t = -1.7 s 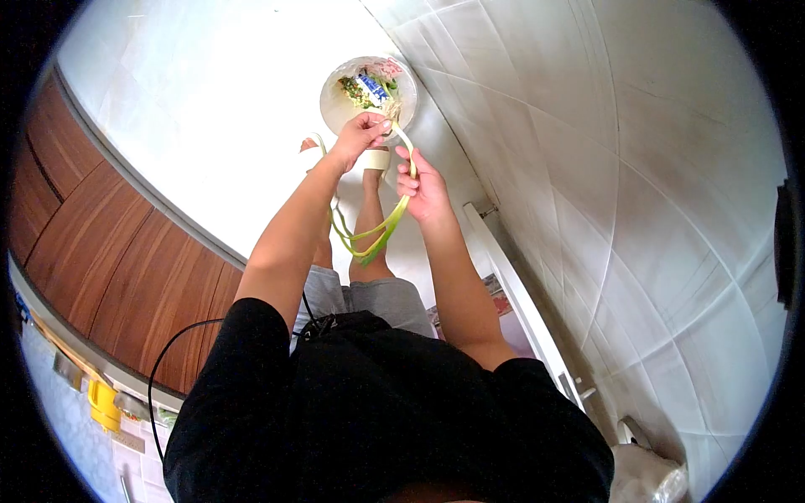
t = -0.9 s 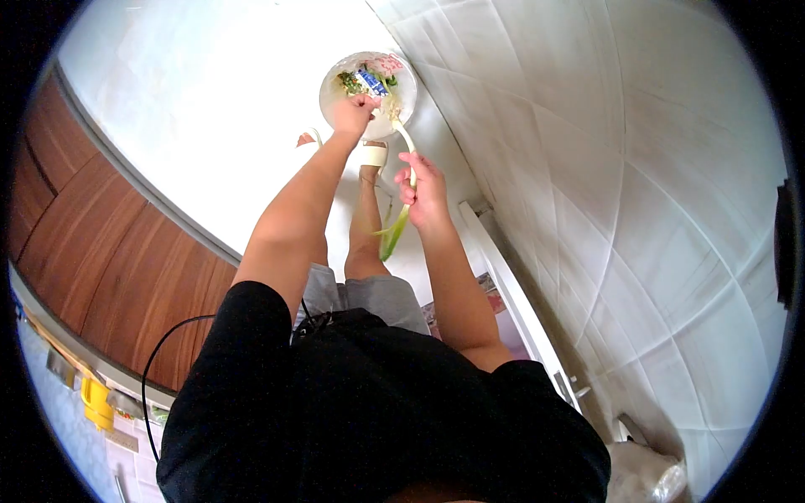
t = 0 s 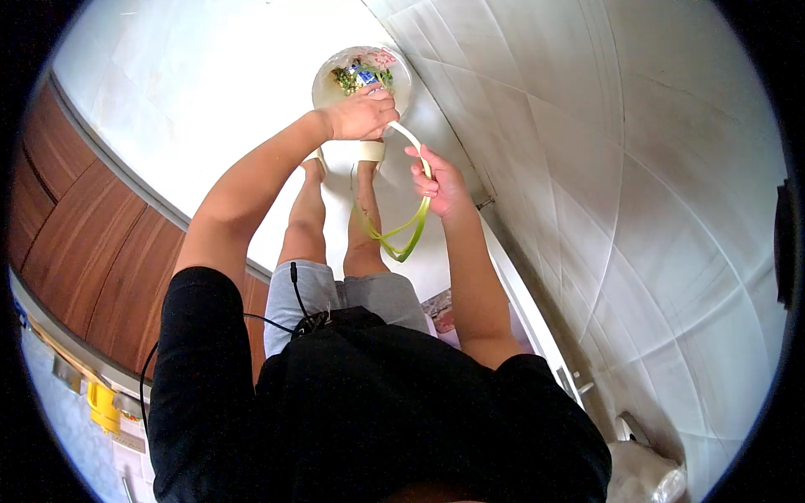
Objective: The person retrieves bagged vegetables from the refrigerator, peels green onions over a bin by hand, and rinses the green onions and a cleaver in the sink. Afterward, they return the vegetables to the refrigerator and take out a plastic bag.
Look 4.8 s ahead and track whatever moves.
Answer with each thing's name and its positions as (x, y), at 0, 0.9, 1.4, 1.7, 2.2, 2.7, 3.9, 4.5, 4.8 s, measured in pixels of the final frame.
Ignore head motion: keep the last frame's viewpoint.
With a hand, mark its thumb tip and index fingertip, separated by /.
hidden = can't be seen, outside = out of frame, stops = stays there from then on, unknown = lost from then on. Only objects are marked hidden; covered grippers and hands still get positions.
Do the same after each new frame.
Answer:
thick green onion with several leaves: (426, 199) (440, 198) (446, 197) (448, 193) (428, 196) (372, 178) (358, 262) (411, 293) (410, 312)
left hand: (381, 127)/(391, 119) (398, 136)/(408, 126) (403, 130)/(408, 126) (392, 110)/(399, 102) (403, 147)/(403, 139) (377, 160)/(395, 170) (297, 161)/(316, 175) (341, 166)/(369, 188) (356, 197)/(381, 220)
right hand: (427, 148)/(411, 151) (415, 136)/(421, 133) (414, 133)/(417, 128) (434, 132)/(432, 133) (461, 122)/(448, 124) (455, 144)/(425, 136) (448, 334)/(453, 322) (501, 360)/(483, 338) (481, 380)/(465, 337)

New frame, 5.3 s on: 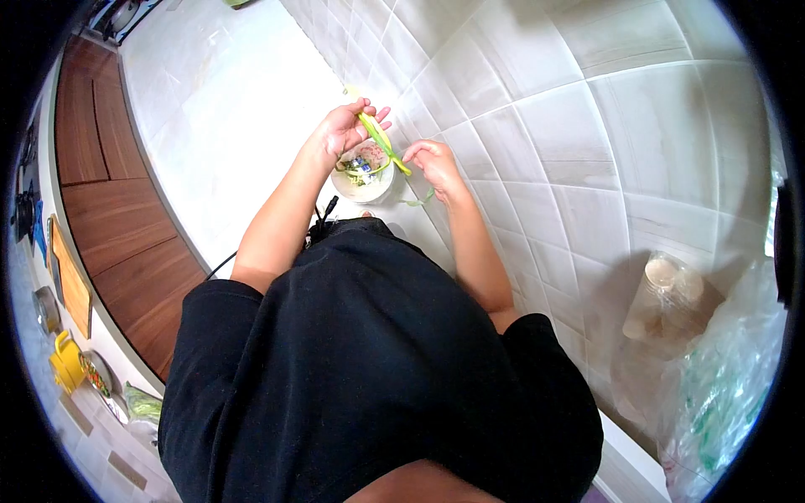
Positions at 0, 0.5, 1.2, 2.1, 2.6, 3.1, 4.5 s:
thick green onion with several leaves: (374, 130) (368, 123) (361, 109) (322, 104) (317, 120) (327, 132) (132, 329)
left hand: (365, 98)/(370, 102) (357, 95)/(360, 97) (343, 84)/(349, 85) (314, 82)/(324, 82) (324, 131)/(331, 135) (315, 147)/(317, 143) (157, 411)/(159, 408)
right hand: (412, 151)/(402, 146) (398, 152)/(388, 152) (402, 152)/(386, 152) (391, 154)/(385, 146) (361, 160)/(359, 150) (348, 119)/(342, 119) (123, 324)/(127, 323)

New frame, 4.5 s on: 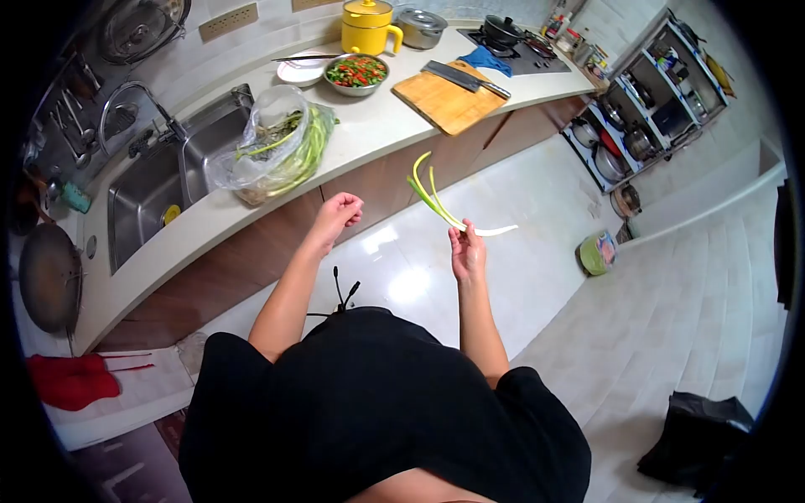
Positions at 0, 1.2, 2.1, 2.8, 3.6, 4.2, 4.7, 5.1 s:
thick green onion with several leaves: (455, 223) (385, 125) hidden (390, 119) stops
thin green onion: hidden (286, 95) (283, 115) (357, 6) (518, 245) (555, 420) (547, 428) (512, 436)
left hand: (359, 203)/(360, 206) (288, 129)/(285, 125) (304, 142)/(301, 128) (293, 143)/(291, 133) (523, 229)/(529, 232) (549, 418)/(556, 409) (543, 426)/(541, 428) (524, 418)/(518, 420)
right hand: (473, 225)/(465, 222) (394, 112)/(392, 119) (292, 105)/(293, 100) outside (524, 253)/(521, 245) (560, 420)/(562, 418) (546, 430)/(548, 431) (519, 434)/(519, 433)

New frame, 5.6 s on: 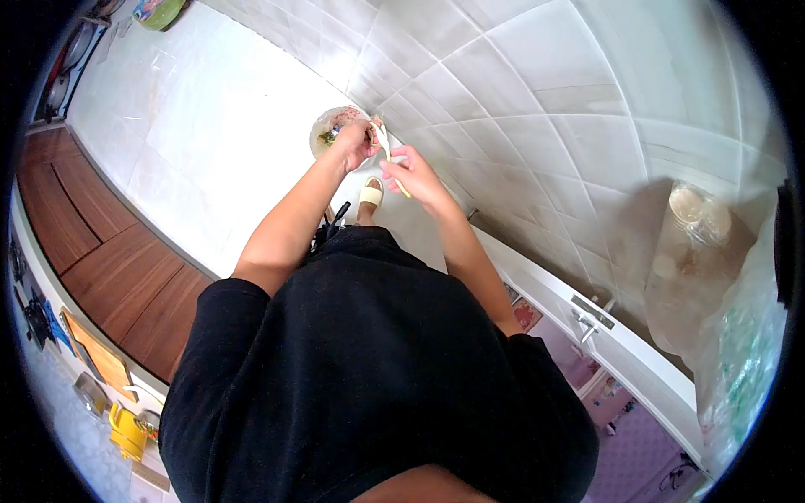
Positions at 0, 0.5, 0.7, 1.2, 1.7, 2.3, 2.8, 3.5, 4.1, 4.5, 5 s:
thin green onion: (394, 174) (398, 163) (398, 167) (406, 171) (422, 157) (431, 170) (443, 175) (470, 176) (470, 192) (468, 196) (435, 201)
left hand: (369, 123)/(377, 123) (348, 113)/(352, 107) (345, 113)/(354, 105) (352, 111)/(359, 108) (383, 136)/(395, 127) (372, 113)/(373, 113) (360, 123)/(363, 120) (355, 110)/(368, 114) (356, 154)/(356, 156) (351, 133)/(355, 137) (354, 128)/(352, 130)
right hand: (388, 164)/(389, 162) (386, 156)/(389, 162) (383, 161)/(390, 166) (392, 165)/(398, 169) (411, 149)/(410, 157) (413, 143)/(407, 154) (468, 127)/(451, 128) (514, 146)/(499, 140) (518, 166)/(504, 159) (516, 168)/(498, 160) (470, 170)/(453, 165)

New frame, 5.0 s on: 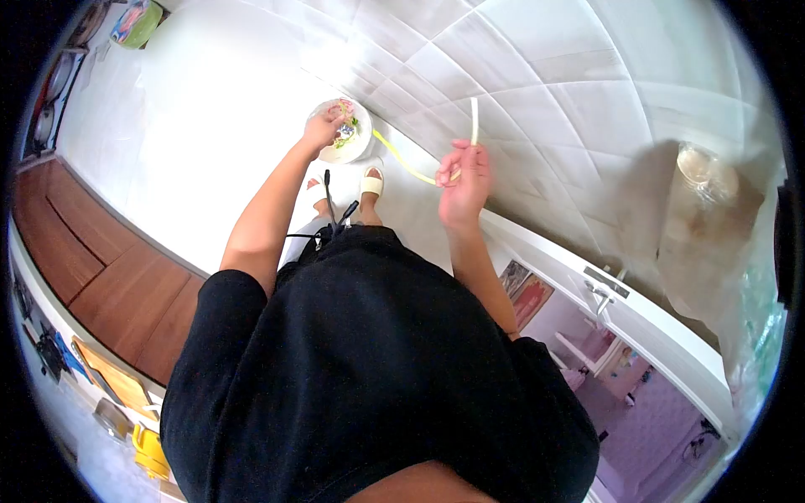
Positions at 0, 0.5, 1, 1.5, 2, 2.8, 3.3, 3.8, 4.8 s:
thick green onion with several leaves: (163, 408) (163, 408) (163, 408) (163, 408) (163, 408) (163, 408) (163, 408) (204, 394) (378, 499)
thin green onion: (440, 182) (355, 155) (348, 174) (346, 171) (330, 153) (308, 410) (336, 482) (341, 490) outside
left hand: (348, 118)/(346, 121) (346, 141)/(358, 143) (334, 169)/(344, 172) (331, 166)/(343, 169) (298, 144)/(315, 137) (287, 426)/(291, 426) (328, 491)/(326, 490) (343, 498)/(337, 497) outside
right hand: (473, 147)/(455, 144) (368, 152)/(366, 154) (383, 160)/(387, 157) (380, 148)/(383, 148) (346, 122)/(342, 120) (313, 356)/(296, 351) (199, 407)/(195, 396) (176, 415)/(174, 408) outside

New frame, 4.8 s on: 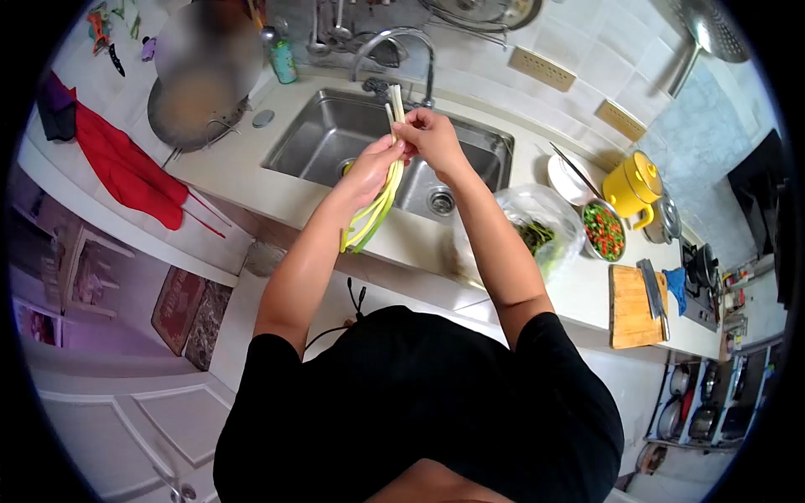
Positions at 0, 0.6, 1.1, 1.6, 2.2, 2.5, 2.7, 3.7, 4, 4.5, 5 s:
thick green onion with several leaves: (392, 176) (357, 116) (359, 111) (364, 140) (344, 147) (351, 149) (355, 145) (365, 137) (366, 128) (352, 122) (370, 147)
thin green onion: (387, 176) (349, 113) (353, 105) (359, 134) (338, 143) (344, 145) (348, 141) (358, 132) (359, 123) (347, 117) (364, 141)
left hand: (403, 141)/(415, 139) (340, 92)/(346, 88) (352, 93)/(358, 91) (361, 118)/(364, 118) (349, 127)/(352, 127) (355, 125)/(359, 127) (357, 121)/(358, 124) (338, 110)/(341, 112) (318, 118)/(331, 115) (324, 132)/(332, 141) (342, 125)/(344, 126)
right hand: (397, 127)/(400, 129) (401, 112)/(404, 106) (391, 79)/(408, 80) (349, 107)/(353, 112) (342, 106)/(340, 115) (350, 101)/(347, 114) (343, 104)/(344, 112) (352, 128)/(354, 137) (350, 114)/(351, 120) (349, 98)/(347, 101) (374, 130)/(368, 128)

